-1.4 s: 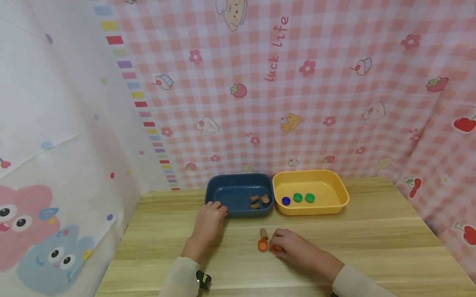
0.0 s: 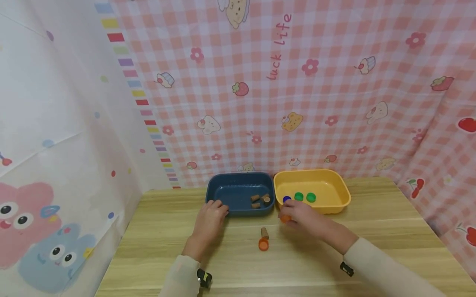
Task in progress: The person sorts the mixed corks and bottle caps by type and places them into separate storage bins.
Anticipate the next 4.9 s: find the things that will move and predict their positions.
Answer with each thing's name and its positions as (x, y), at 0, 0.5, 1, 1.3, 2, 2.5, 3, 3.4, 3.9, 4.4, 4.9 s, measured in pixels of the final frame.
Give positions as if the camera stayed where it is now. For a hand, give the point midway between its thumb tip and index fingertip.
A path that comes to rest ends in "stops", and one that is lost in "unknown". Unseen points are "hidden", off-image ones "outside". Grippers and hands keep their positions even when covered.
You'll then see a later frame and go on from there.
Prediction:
orange bottle cap: (286, 219) (287, 203) (289, 188) (289, 185) (288, 185) (288, 185) (285, 191) stops
right hand: (279, 219) (280, 204) (282, 190) (281, 187) (281, 186) (281, 186) (281, 186) (281, 186) (279, 188) (278, 190) (269, 203)

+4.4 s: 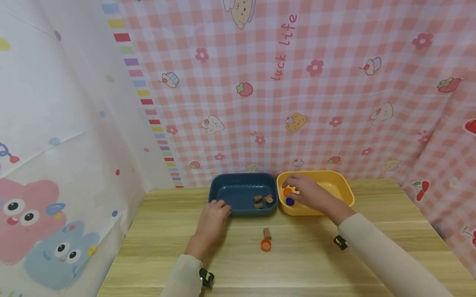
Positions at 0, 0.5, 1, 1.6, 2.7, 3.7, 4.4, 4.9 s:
brown cork: (267, 233) (267, 233) (267, 233) (267, 233) (267, 237) (267, 235) (268, 218) (268, 204)
right hand: (281, 191) (273, 204) (268, 220) (264, 231) (262, 235) (262, 234) (264, 218) (263, 202)

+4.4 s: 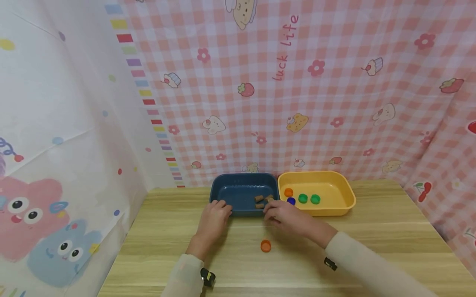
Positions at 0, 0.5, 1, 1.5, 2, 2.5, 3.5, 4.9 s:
brown cork: (269, 218) (269, 204) (269, 193) (267, 190) (263, 189) stops
right hand: (265, 218) (264, 202) (264, 194) (262, 191) (261, 190) (260, 189) (262, 199) (257, 246)

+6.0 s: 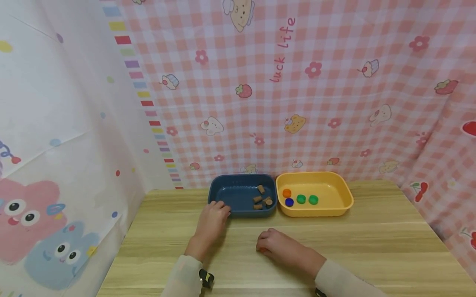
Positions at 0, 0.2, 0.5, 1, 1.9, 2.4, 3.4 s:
orange bottle cap: (263, 249) (263, 249) (264, 249) (268, 246) (279, 218) (288, 204) (300, 186)
right hand: (257, 247) (257, 247) (257, 247) (261, 244) (272, 220) (281, 205) (291, 189)

